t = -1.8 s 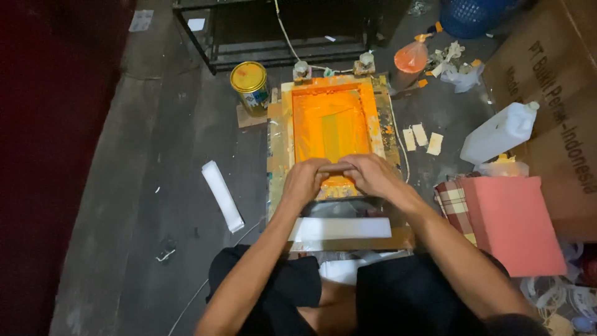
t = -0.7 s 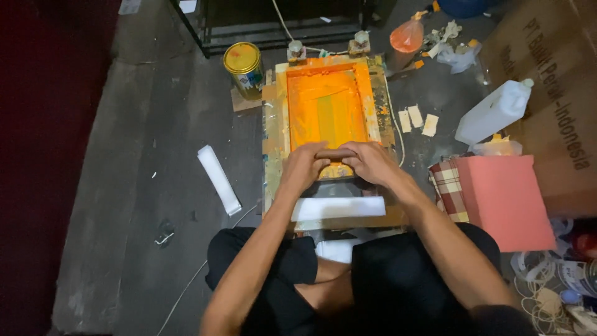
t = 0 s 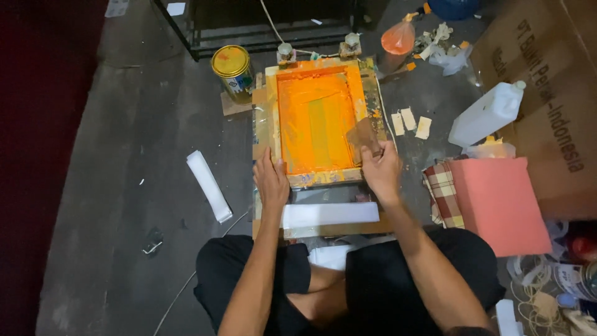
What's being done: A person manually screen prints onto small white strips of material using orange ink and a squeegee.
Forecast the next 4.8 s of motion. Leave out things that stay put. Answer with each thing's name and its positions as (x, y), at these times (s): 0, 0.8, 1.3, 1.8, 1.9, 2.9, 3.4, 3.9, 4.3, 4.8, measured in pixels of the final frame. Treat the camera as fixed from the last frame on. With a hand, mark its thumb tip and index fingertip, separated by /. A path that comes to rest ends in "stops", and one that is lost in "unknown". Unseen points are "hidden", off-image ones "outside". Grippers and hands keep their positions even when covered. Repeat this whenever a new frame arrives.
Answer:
orange-inked screen frame: (318, 124) (318, 124) (322, 119) (318, 103) (318, 101) (315, 86) (314, 85) (314, 85) (317, 109) (319, 115)
single white strip: hidden hidden hidden (320, 165) (320, 165) (320, 165) (313, 160) (331, 159) (337, 241) (295, 198)
left hand: (279, 158)/(270, 147) (280, 153)/(268, 144) (296, 181)/(270, 153) (285, 149)/(253, 127) (281, 142)/(248, 122) (322, 184)/(319, 173) (328, 183)/(321, 176) (319, 180)/(317, 177) (301, 190)/(317, 184) (270, 167)/(281, 160)
right hand: (363, 148)/(373, 149) (370, 148)/(383, 132) (362, 176)/(386, 136) (369, 144)/(406, 109) (369, 139)/(406, 105) (368, 102)/(398, 99) (368, 98)/(397, 95) (368, 102)/(398, 99) (366, 154)/(390, 142) (364, 151)/(371, 153)

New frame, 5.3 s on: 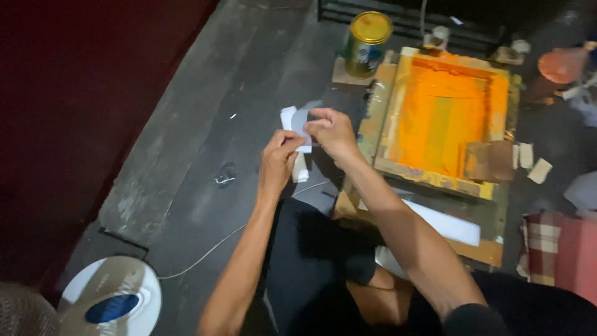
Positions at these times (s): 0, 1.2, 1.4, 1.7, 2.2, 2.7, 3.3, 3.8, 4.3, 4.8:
single white strip: (302, 123) (284, 130) (287, 125) hidden hidden hidden hidden hidden hidden hidden
single white strip: hidden hidden hidden hidden hidden hidden hidden (422, 213) (433, 208) (443, 184)
stack of white strips: (434, 220) (434, 220) (434, 220) (434, 220) (434, 220) (434, 220) (436, 229) (450, 232) (463, 251) (463, 251)
left hand: (298, 152)/(306, 141) (290, 165)/(285, 160) (300, 149)/(296, 138) (357, 144)/(353, 129) (397, 161)/(389, 141) (401, 184)/(387, 142) (405, 230)/(403, 204) (402, 216)/(401, 202) (399, 198)/(397, 195) (402, 189)/(403, 188)
right hand: (306, 128)/(310, 112) (307, 154)/(306, 144) (323, 141)/(319, 128) (389, 146)/(384, 132) (487, 184)/(488, 172) (489, 211)/(494, 201) (442, 241)/(444, 225) (447, 226)/(449, 226) (465, 217)/(458, 215) (456, 185)/(463, 175)

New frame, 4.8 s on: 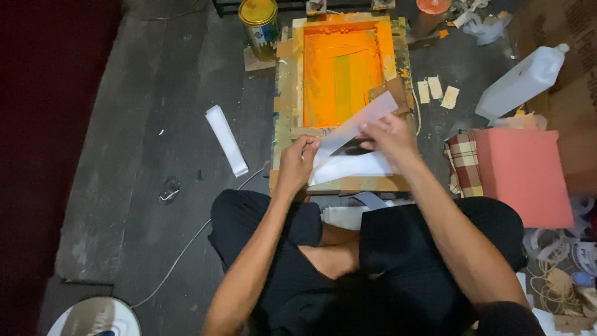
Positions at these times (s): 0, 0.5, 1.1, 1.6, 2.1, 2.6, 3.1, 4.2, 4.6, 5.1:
orange-inked screen frame: (345, 77) (349, 80) (353, 59) (350, 53) (354, 53) (352, 51) (351, 51) (350, 48) (353, 48) (352, 64)
single white strip: (353, 128) (371, 153) (361, 143) (332, 117) (340, 123) (344, 118) (346, 115) (346, 110) (348, 110) (352, 122)
left hand: (317, 144)/(320, 144) (319, 141)/(310, 126) (321, 100)/(300, 82) (315, 89)/(277, 62) (318, 89)/(279, 60) (315, 83)/(277, 54) (315, 81)/(278, 51) (313, 77)/(276, 46) (316, 79)/(280, 48) (319, 111)/(291, 81)
right hand: (364, 125)/(371, 115) (376, 144)/(375, 130) (367, 137)/(363, 129) (327, 139)/(328, 129) (346, 140)/(342, 127) (348, 144)/(344, 133) (347, 147)/(346, 136) (347, 148)/(346, 137) (350, 145)/(349, 134) (359, 155)/(352, 151)

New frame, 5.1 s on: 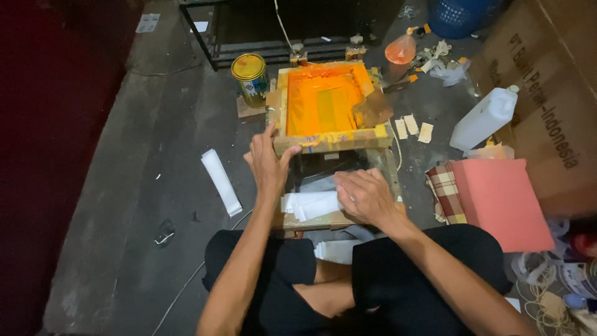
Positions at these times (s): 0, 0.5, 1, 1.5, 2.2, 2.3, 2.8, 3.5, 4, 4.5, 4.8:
orange-inked screen frame: (327, 105) (332, 119) stops
stack of white strips: (326, 203) (326, 203) (326, 203) (326, 203) (338, 196) (333, 195) (334, 194) (335, 194) (330, 195) stops
left hand: (302, 147)/(274, 121) (308, 173)/(287, 149) (304, 161)/(281, 144) (304, 154)/(285, 141) (331, 213)/(327, 186) (326, 212)/(325, 186) (317, 209)/(324, 187) (306, 205)/(313, 187) (298, 204)/(305, 187) (290, 209)/(290, 186) (288, 206)/(285, 181)
right hand: (339, 185)/(333, 181) (347, 175)/(342, 174) (355, 167)/(352, 170) (373, 152)/(383, 152) (366, 155)/(374, 152) (366, 159)/(377, 155) (362, 206)/(352, 188) (365, 202)/(355, 186) stops

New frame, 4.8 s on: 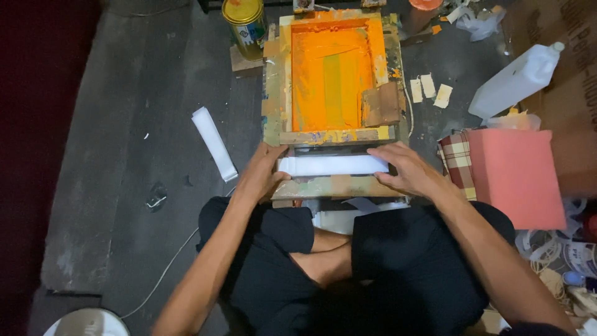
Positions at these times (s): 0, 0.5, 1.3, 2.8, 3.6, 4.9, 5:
wooden squeegee: (381, 105) (381, 105) (381, 105) (348, 103) (331, 71) (335, 87) (335, 97)
left hand: (290, 176)/(287, 148) (295, 171)/(290, 147) (298, 173)/(302, 156) (321, 107)/(323, 87) (317, 77)/(327, 75) (318, 92)/(332, 87) (319, 105)/(332, 98)
right hand: (378, 175)/(367, 152) (374, 172)/(364, 150) (375, 174)/(364, 150) (356, 111)/(356, 110) (346, 74)/(346, 78) (347, 91)/(351, 91) (348, 101)/(350, 102)

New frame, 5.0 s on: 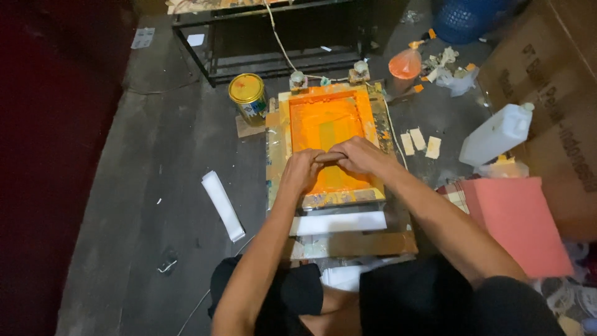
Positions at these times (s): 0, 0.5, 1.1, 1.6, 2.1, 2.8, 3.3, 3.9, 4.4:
wooden squeegee: (329, 158) (333, 155) (328, 147) (330, 170) (325, 139) (330, 172) (324, 146) (329, 183) (324, 142)
left hand: (315, 165)/(327, 159) (318, 161)/(331, 157) (313, 152)/(326, 146) (313, 177)/(328, 169) (310, 145)/(325, 136) (315, 179)/(328, 171) (311, 151)/(325, 142) (313, 189)/(329, 178) (310, 147)/(323, 136)
right hand: (342, 160)/(344, 161) (344, 160)/(344, 165) (339, 152)/(339, 151) (342, 172)/(337, 176) (334, 142)/(328, 144) (341, 174)/(335, 178) (335, 150)/(328, 151) (340, 184)/(333, 187) (335, 143)/(323, 142)

